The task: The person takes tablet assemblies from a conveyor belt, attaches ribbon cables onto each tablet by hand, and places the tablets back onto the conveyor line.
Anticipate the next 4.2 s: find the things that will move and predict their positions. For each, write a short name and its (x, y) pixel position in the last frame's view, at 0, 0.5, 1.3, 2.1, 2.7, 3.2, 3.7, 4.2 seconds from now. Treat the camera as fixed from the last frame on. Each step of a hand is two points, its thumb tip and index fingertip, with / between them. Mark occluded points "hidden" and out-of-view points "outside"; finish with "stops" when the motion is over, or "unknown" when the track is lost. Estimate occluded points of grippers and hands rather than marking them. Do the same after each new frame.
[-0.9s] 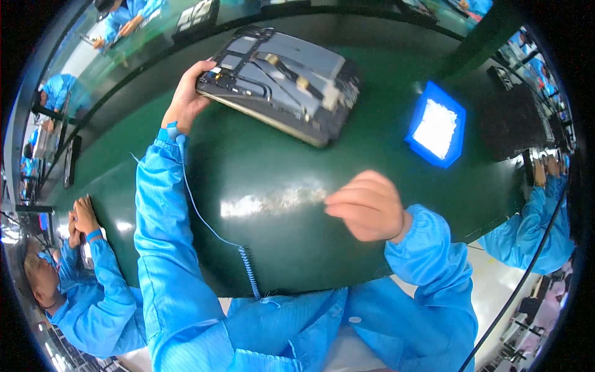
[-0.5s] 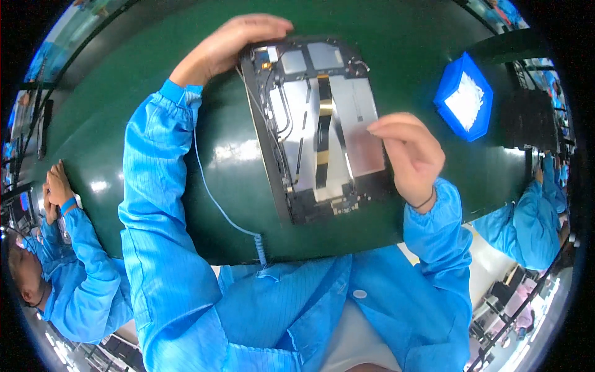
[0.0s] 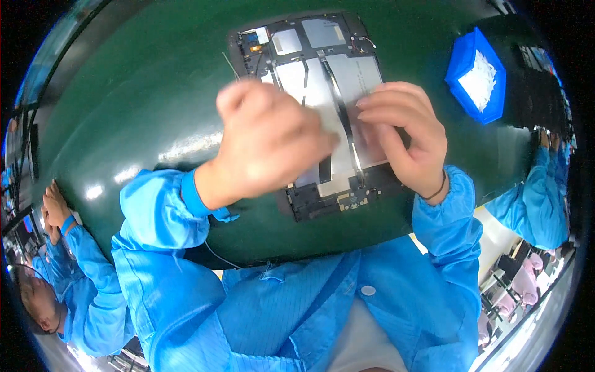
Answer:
wide black ribbon cable with gold patches: (325, 167) (328, 210) (318, 114) (316, 120) (306, 146) stops
narrow black ribbon cable: (341, 113) (341, 113) (341, 113) (341, 113) (339, 201) (343, 224) (337, 114) (328, 115)
left hand: (309, 155)/(320, 139) (299, 196)/(315, 192) (308, 116)/(299, 104) (303, 101)/(302, 63) (322, 165)/(330, 147) (325, 203)/(335, 204) (326, 109)/(318, 103) (323, 105)/(319, 103)
right hand: (377, 124)/(365, 115) (340, 167)/(335, 153) (490, 65)/(498, 55) (349, 158)/(332, 130) (353, 149)/(345, 140) (349, 163)/(352, 154) (484, 78)/(492, 65) (358, 176)/(350, 168)

